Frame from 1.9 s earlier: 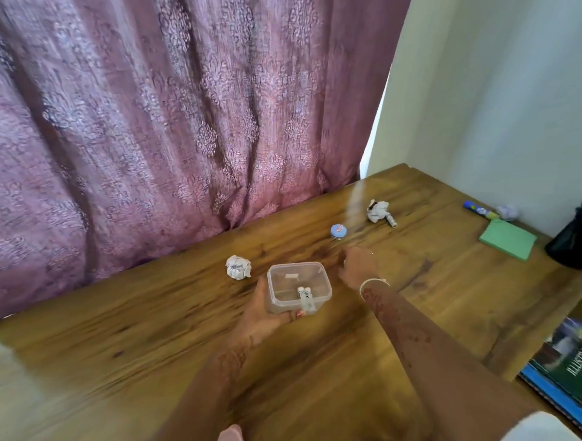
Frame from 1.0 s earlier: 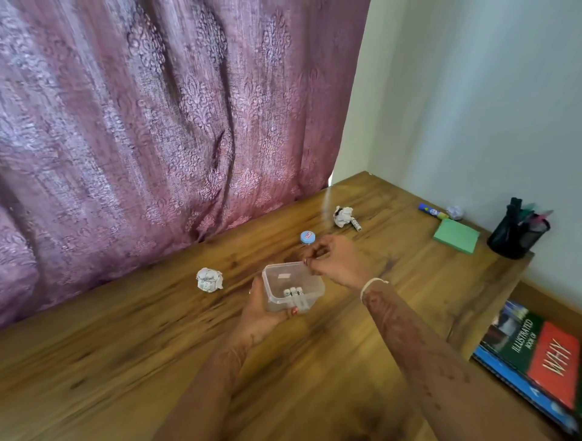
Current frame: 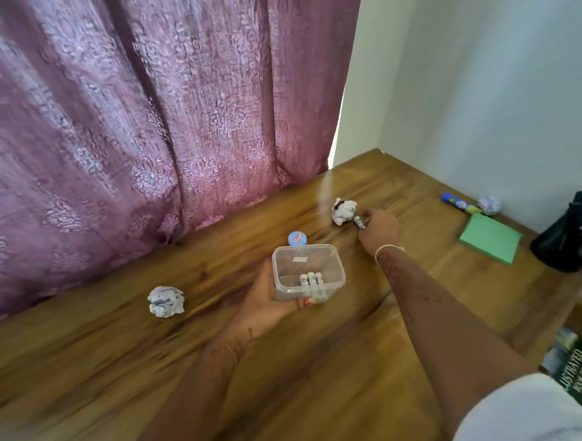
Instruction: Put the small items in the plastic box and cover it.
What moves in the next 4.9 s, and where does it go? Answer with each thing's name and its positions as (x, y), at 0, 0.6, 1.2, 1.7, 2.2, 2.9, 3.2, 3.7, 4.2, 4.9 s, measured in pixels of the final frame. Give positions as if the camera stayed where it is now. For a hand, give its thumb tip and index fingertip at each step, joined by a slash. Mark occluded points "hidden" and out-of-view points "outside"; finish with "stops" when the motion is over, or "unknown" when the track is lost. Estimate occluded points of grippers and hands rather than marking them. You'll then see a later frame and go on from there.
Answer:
clear plastic box: (308, 272) (275, 302) (252, 324) (240, 303) (232, 306) outside outside outside hidden hidden
small white battery: (304, 282) (279, 311) hidden hidden hidden hidden hidden hidden hidden hidden
small white battery: (359, 222) (278, 288) (229, 345) (221, 318) (213, 323) hidden hidden hidden hidden hidden
small round blue container: (297, 239) (297, 239) (297, 239) (296, 240) (284, 236) outside hidden hidden hidden hidden
left hand: (307, 306)/(295, 260) (295, 348)/(268, 283) (258, 371)/(233, 311) (244, 345)/(222, 291) (231, 346)/(214, 296) outside/(116, 410) outside outside unknown
right hand: (364, 225)/(364, 216) (283, 292)/(286, 283) (277, 272)/(279, 277) (296, 238)/(309, 230) (280, 237)/(296, 227) outside/(111, 434) outside outside unknown

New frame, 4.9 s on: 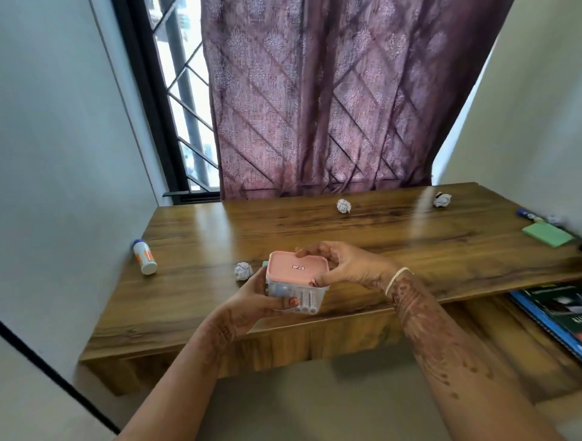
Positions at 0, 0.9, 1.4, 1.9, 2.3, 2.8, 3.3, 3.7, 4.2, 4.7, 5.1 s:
clear plastic box: (298, 293) (459, 364) outside outside outside outside outside outside outside hidden hidden
pink box lid: (297, 268) (454, 327) outside outside (574, 343) (570, 339) (573, 357) outside outside outside hidden
wooden drawer: (514, 341) (514, 341) (514, 341) (514, 341) (514, 341) (514, 341) (514, 341) (514, 341) outside (573, 334) (532, 303)
left hand: (293, 310)/(291, 272) (460, 333)/(441, 312) outside outside (578, 314)/(568, 324) (577, 317)/(559, 328) outside/(544, 346) outside/(555, 331) outside/(555, 370) (540, 318)/(498, 310) (495, 282)/(457, 311)
right hand: (313, 286)/(298, 259) (507, 341)/(481, 336) outside outside outside outside/(565, 329) (570, 326)/(565, 348) outside outside (575, 310)/outside (553, 269)/(575, 294)

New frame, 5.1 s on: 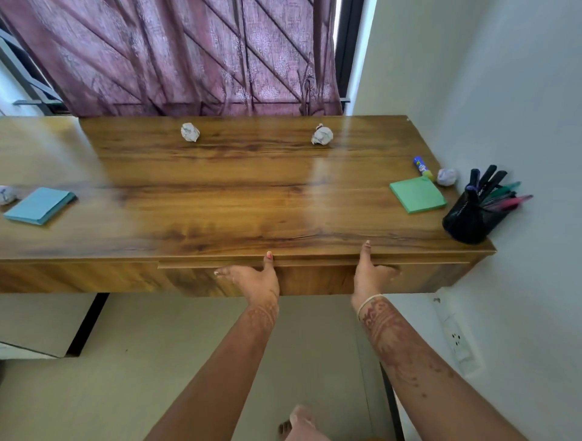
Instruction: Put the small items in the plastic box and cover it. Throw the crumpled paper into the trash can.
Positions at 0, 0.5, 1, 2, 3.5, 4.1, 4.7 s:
crumpled paper ball: (190, 133) (190, 133) (190, 133) (190, 133) (189, 129) (215, 150) (324, 286)
crumpled paper ball: (6, 195) (6, 195) (6, 195) (6, 195) (146, 135) (186, 141) (301, 253)
left hand: (271, 246)/(216, 271) (272, 246)/(228, 264) (221, 260)/(209, 252) outside (149, 135)/(150, 128) (190, 147)/(191, 134) (297, 265)/(310, 249)
right hand: (365, 241)/(398, 274) (361, 236)/(394, 265) (315, 256)/(320, 259) (52, 211)/(51, 209) (179, 142)/(183, 124) (203, 151)/(214, 143) (309, 282)/(313, 278)

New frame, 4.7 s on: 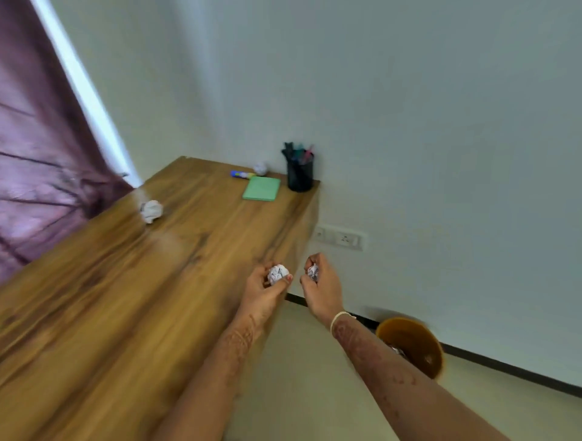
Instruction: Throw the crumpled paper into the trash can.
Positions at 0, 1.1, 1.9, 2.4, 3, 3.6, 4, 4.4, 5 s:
crumpled paper ball: (313, 271) (420, 354) stops
crumpled paper ball: (278, 274) (403, 359) stops
crumpled paper ball: (151, 211) (151, 211) (151, 211) (151, 211) (148, 210) (170, 201) (204, 192) (209, 183) (212, 184)
crumpled paper ball: (261, 168) (261, 168) (261, 168) (261, 168) (261, 168) (261, 168) (257, 168) (253, 167) (247, 166)
left hand: (291, 279)/(283, 264) (409, 350)/(407, 348) (372, 262)/(376, 259) (226, 235)/(232, 228) (151, 214)/(135, 215) (178, 198)/(164, 193) (211, 188)/(198, 185) (216, 178)/(207, 179) (226, 186)/(211, 179)
right hand: (304, 280)/(306, 273) (433, 356)/(423, 361) (406, 260)/(394, 257) (271, 211)/(259, 212) (183, 213)/(177, 209) (193, 202)/(188, 198) (243, 169)/(241, 161) (253, 172)/(246, 169) (246, 171)/(244, 161)

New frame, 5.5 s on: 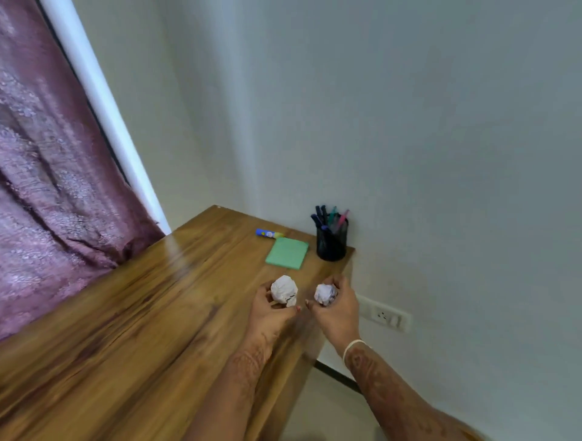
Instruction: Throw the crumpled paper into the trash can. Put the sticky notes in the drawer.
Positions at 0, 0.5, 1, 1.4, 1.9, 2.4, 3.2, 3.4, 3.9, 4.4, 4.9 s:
crumpled paper ball: (284, 290) (401, 351) (517, 433) outside outside hidden hidden hidden hidden hidden hidden
crumpled paper ball: (326, 294) (456, 381) outside outside outside hidden hidden hidden hidden hidden hidden
left hand: (299, 311)/(282, 288) (418, 378)/(398, 341) outside/(507, 424) outside outside outside outside unknown
right hand: (306, 303)/(323, 285) (437, 377)/(454, 370) outside outside outside outside outside outside unknown

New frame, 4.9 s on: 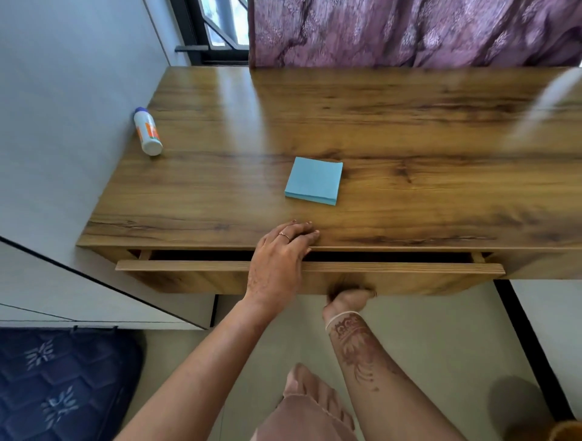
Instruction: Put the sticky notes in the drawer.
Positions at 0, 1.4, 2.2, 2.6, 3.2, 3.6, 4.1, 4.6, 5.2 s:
wooden drawer: (311, 277) (319, 419) (276, 358) stops
blue sticky note pad: (314, 180) (314, 180) (314, 180) (317, 181) (364, 220) (413, 293) (430, 342) (464, 359) (473, 367)
left hand: (304, 246)/(315, 233) (312, 435)/(319, 403) (310, 219)/(292, 186) (305, 189)/(285, 171) (371, 230)/(351, 216) (400, 321)/(370, 299) (412, 358)/(397, 334) (456, 378)/(438, 352) (521, 297)/(515, 267)
right hand: (367, 286)/(349, 272) (355, 429)/(351, 422) (335, 221)/(342, 194) (334, 202)/(333, 184) (381, 243)/(387, 232) (455, 312)/(460, 299) (519, 361)/(505, 344) (523, 362)/(501, 348) outside

